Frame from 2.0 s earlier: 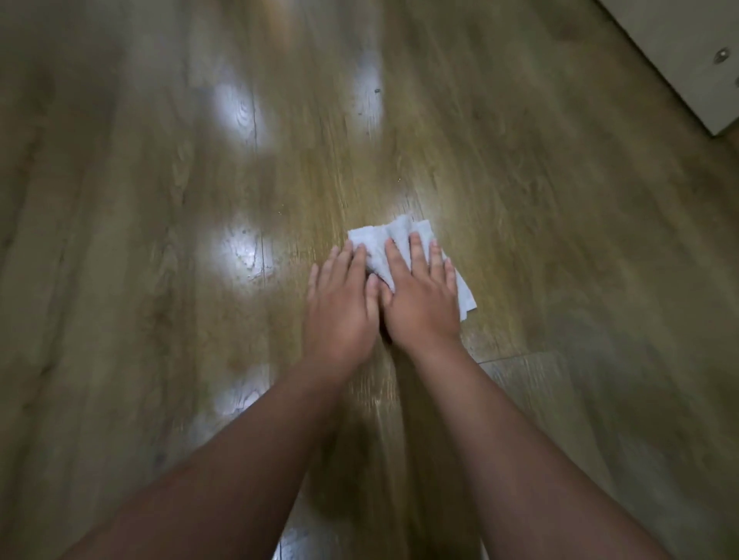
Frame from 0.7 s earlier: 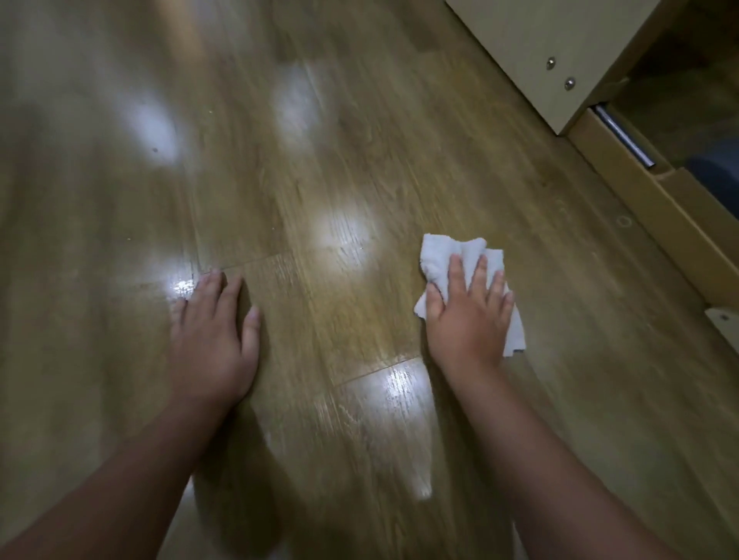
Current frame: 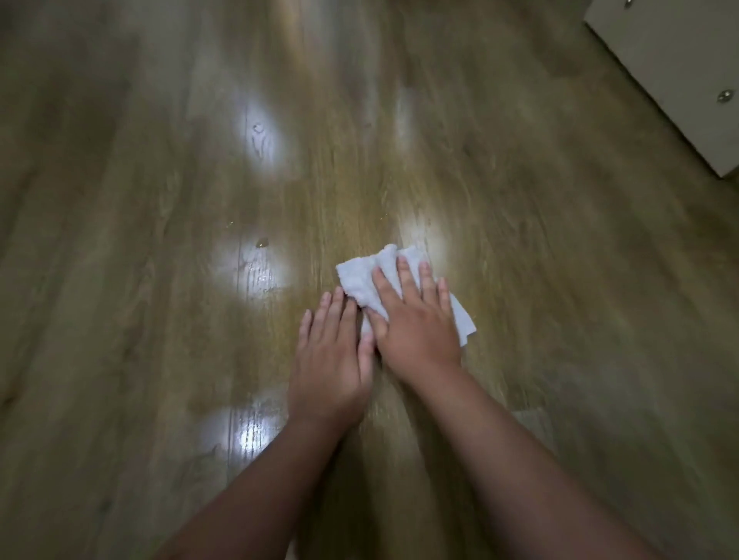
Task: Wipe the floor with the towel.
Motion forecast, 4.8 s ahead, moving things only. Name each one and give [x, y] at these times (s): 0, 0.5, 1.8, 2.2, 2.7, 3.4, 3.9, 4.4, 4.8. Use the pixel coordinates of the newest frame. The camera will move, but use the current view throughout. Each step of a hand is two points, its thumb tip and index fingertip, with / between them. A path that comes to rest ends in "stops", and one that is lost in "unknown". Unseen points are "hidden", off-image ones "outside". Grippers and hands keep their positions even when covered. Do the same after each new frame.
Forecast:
white towel: [404, 296] [427, 282] [330, 235] [272, 254] [233, 243] [247, 248] [241, 250] [137, 287] [16, 389]
left hand: [361, 333]/[349, 297] [295, 321]/[294, 286] [199, 341]/[181, 312] [191, 340]/[162, 310] [189, 336]/[166, 305] [198, 342]/[176, 313] [160, 340]/[144, 312] [22, 353]/[2, 334] outside
right hand: [371, 307]/[378, 267] [398, 278]/[419, 248] [296, 238]/[314, 209] [243, 267]/[249, 234] [203, 257]/[211, 227] [216, 259]/[225, 226] [212, 257]/[222, 227] [99, 308]/[113, 270] outside

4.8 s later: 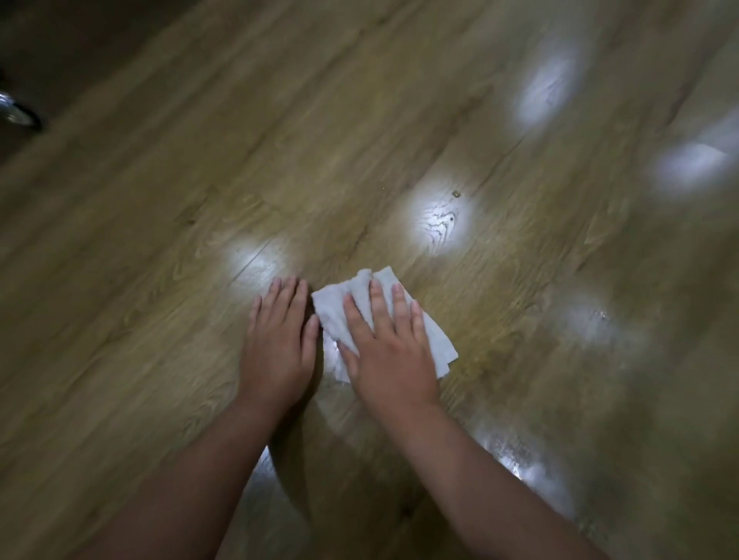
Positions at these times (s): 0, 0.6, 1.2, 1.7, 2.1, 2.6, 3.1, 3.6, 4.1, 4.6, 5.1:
white towel: [382, 324] [495, 225] [419, 177] [393, 195] [373, 201] [349, 183] [358, 195] [373, 212] [375, 218] [381, 220] [374, 215]
left hand: [309, 316]/[300, 284] [380, 252]/[365, 217] [366, 259]/[351, 216] [356, 251]/[339, 211] [357, 251]/[338, 210] [349, 248]/[330, 208] [337, 246]/[333, 212] [334, 241]/[338, 223] [333, 243]/[327, 222] [341, 252]/[332, 223] [338, 247]/[336, 221]
right hand: [346, 342]/[355, 294] [461, 218]/[482, 188] [390, 181]/[404, 153] [367, 199]/[375, 169] [346, 205]/[348, 176] [324, 194]/[326, 165] [329, 209]/[335, 175] [334, 223]/[346, 191] [343, 237]/[351, 205] [349, 234]/[360, 201] [343, 225]/[358, 194]

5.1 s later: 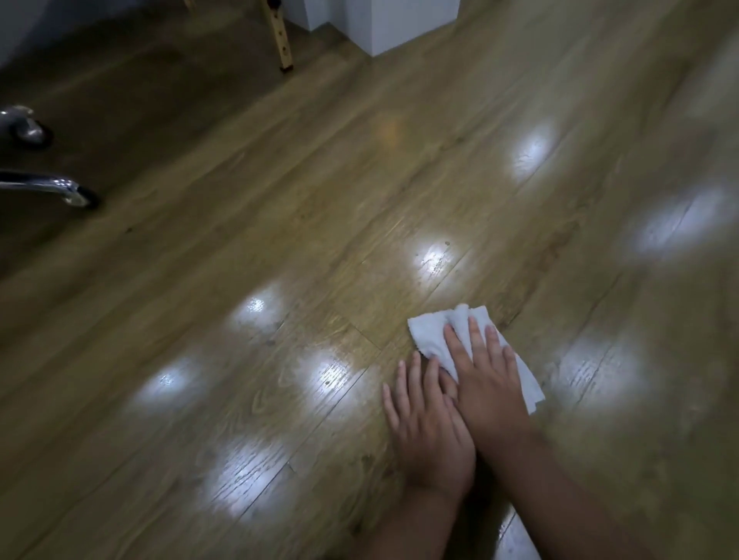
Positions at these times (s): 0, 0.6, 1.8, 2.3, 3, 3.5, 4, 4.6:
white towel: [475, 358] [448, 353] [431, 225] [424, 198] [349, 233] [271, 256] [264, 260] [250, 249]
left hand: [443, 398]/[433, 360] [363, 325]/[359, 304] [356, 262]/[339, 233] [353, 258]/[325, 226] [297, 257]/[279, 232] [224, 267]/[201, 244] [225, 271]/[199, 247] [212, 265]/[187, 247]
right hand: [441, 366]/[452, 327] [404, 354]/[414, 321] [396, 225]/[405, 204] [400, 192]/[410, 172] [319, 240]/[322, 216] [245, 268]/[246, 245] [238, 273]/[236, 250] [224, 266]/[223, 246]

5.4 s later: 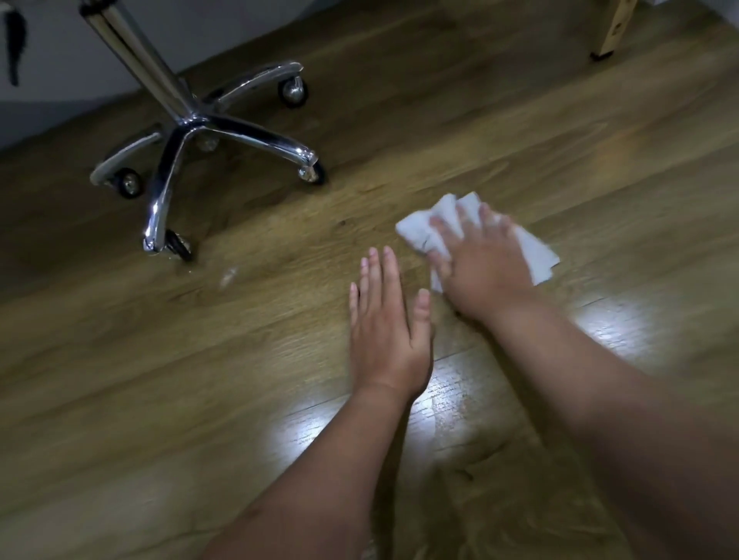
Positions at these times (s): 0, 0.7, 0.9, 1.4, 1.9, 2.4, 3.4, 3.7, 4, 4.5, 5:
white towel: [476, 244] [399, 323] [493, 294] [721, 306] [589, 327] [623, 225] [541, 230] [611, 167] [571, 180] [456, 187] [479, 202]
left hand: [417, 290]/[382, 252] [387, 336]/[374, 293] [492, 301]/[472, 257] outside/[700, 267] [502, 306]/[485, 269] [487, 264]/[474, 229] [482, 263]/[451, 221] [482, 263]/[455, 225] [483, 263]/[456, 226] [478, 263]/[461, 227] [464, 266]/[445, 237]
right hand: [426, 256]/[430, 223] [364, 351]/[366, 288] [453, 308]/[462, 252] [666, 321]/[682, 270] [528, 334]/[530, 295] [579, 221]/[587, 190] [505, 230]/[507, 206] [571, 165]/[579, 140] [525, 178]/[533, 152] [421, 193]/[417, 166] [450, 213]/[446, 185]

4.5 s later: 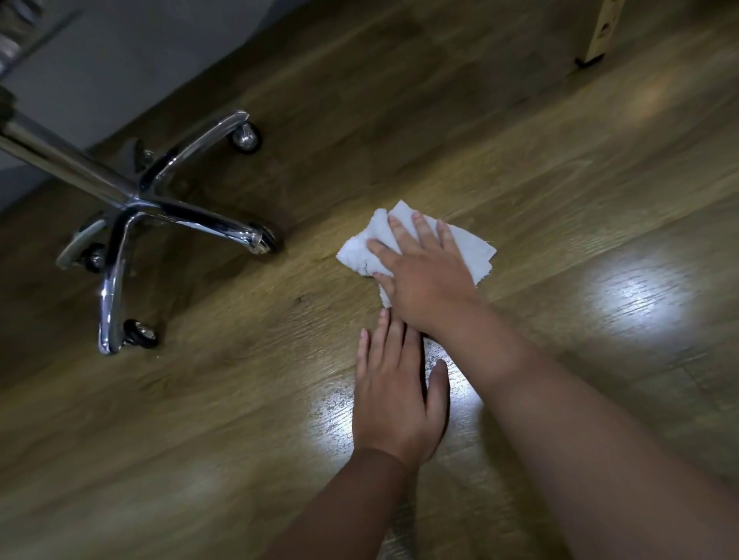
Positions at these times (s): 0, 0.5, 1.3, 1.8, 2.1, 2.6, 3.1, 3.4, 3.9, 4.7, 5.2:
white towel: [416, 253] [441, 270] [465, 296] [468, 297] [503, 323] [501, 407] [659, 473] outside outside outside outside
left hand: [435, 358]/[417, 310] [421, 359]/[402, 320] [418, 356]/[398, 310] [426, 352]/[404, 307] [427, 352]/[402, 307] [436, 412]/[422, 359] [584, 484]/[570, 403] outside/[732, 474] outside outside outside
right hand: [375, 267]/[371, 230] [408, 288]/[404, 252] [426, 312]/[429, 266] [431, 311]/[436, 269] [461, 330]/[475, 284] [450, 409]/[468, 355] [600, 461]/[622, 401] outside outside outside outside

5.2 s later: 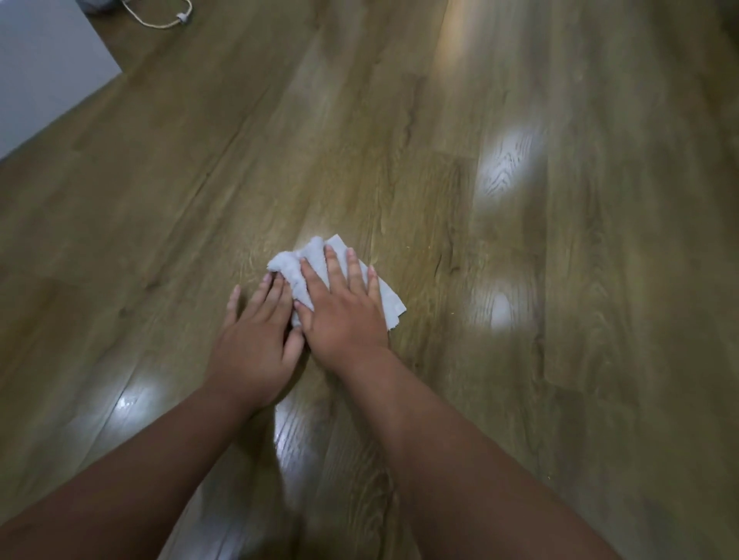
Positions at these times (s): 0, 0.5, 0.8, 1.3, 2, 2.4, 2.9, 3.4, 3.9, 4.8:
white towel: [336, 284] [336, 279] [336, 278] [336, 275] [143, 235] [231, 201] [376, 274] [451, 265] [493, 332] [647, 445]
left hand: [296, 323]/[284, 284] [295, 321]/[283, 283] [294, 324]/[282, 289] [293, 317]/[283, 277] [77, 238]/[92, 212] [190, 191]/[192, 175] [330, 259]/[341, 243] [420, 249]/[421, 232] [464, 315]/[467, 288] [620, 416]/[612, 384]
right hand: [301, 296]/[311, 257] [302, 294]/[309, 250] [302, 295]/[312, 252] [301, 291]/[314, 255] [99, 245]/[117, 205] [197, 200]/[215, 175] [334, 272]/[361, 241] [419, 266]/[442, 235] [449, 326]/[485, 293] [598, 411]/[652, 390]

